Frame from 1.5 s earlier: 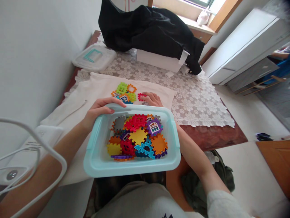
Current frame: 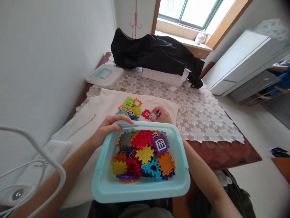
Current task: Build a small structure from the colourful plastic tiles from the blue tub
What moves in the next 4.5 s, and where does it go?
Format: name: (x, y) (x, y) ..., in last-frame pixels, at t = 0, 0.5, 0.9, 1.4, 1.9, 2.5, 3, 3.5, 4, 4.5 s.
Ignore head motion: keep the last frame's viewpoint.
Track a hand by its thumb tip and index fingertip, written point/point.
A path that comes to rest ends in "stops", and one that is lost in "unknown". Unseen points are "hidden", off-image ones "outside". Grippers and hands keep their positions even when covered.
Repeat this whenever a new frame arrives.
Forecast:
grey window tile: (153, 116) (153, 111) (139, 113) (142, 113) (145, 125) (152, 155) stops
red window tile: (146, 114) (151, 110) hidden hidden hidden (144, 146) stops
lime green window tile: (137, 111) (137, 111) (137, 111) (137, 111) (137, 111) (137, 111) (137, 111) (144, 111) (147, 111) (149, 117)
right hand: (149, 118)/(152, 114) (148, 115)/(150, 110) (136, 113)/(139, 110) (138, 119)/(139, 112) unknown

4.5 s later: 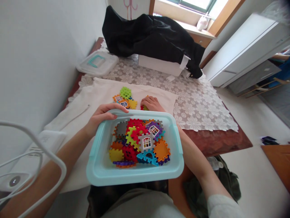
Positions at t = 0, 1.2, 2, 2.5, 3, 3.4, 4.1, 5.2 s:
yellow square tile: (133, 104) (133, 104) (134, 106) (135, 106) (141, 102) (144, 100) (146, 103) (172, 109)
right hand: (140, 113)/(139, 108) (142, 106)/(143, 104) (137, 112)/(133, 104) (136, 113)/(133, 105) unknown

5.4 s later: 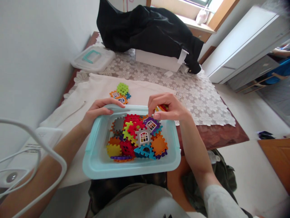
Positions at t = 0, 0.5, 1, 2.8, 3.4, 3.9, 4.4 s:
yellow square tile: (159, 109) (145, 135) stops
bunch of blue, yellow and green tiles: (124, 90) (124, 90) (124, 90) (134, 101) (134, 100) (134, 99) (136, 98)
left hand: (116, 112)/(123, 107) (116, 112)/(123, 107) (112, 97)/(124, 99) unknown
right hand: (152, 118)/(152, 118) (160, 81)/(149, 85) (132, 114)/(130, 108) (139, 106)/(136, 96) (138, 106)/(136, 93) (140, 106)/(137, 93) (141, 105)/(139, 96)

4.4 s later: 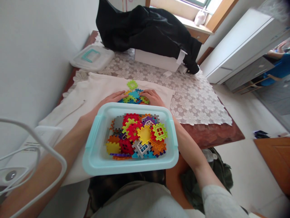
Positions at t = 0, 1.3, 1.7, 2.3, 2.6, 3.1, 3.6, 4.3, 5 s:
orange window tiles: hidden (144, 95) (144, 95) (147, 97) (148, 98) (147, 99) (147, 99) (147, 99) (150, 96)
left hand: (126, 108)/(130, 97) (115, 109)/(125, 103) (113, 107)/(123, 101) (115, 106)/(125, 101) stops
right hand: (140, 104)/(138, 96) (146, 103)/(147, 101) (145, 103)/(144, 98) unknown

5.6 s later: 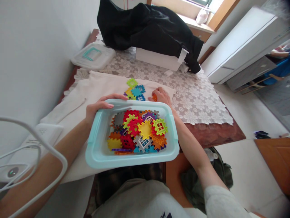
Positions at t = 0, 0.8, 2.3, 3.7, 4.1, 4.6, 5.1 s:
orange window tiles: (155, 97) (163, 99) (147, 131) stops
left hand: (115, 106)/(126, 100) (115, 106)/(126, 100) (115, 106)/(126, 100) (126, 103)/(128, 95) (130, 96)/(132, 91) (123, 105)/(127, 93) (121, 103)/(124, 91)
right hand: (149, 98)/(151, 97) (158, 87)/(164, 97) (142, 105)/(138, 98) (140, 103)/(139, 92) (141, 104)/(137, 95) (145, 105)/(142, 95) (153, 102)/(148, 93)

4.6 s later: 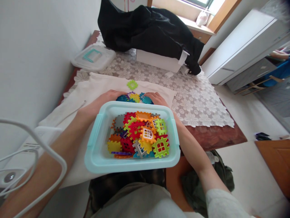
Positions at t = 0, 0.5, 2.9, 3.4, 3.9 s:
right hand: (146, 107)/(143, 97) (154, 104)/(149, 95) (145, 105)/(146, 100) unknown

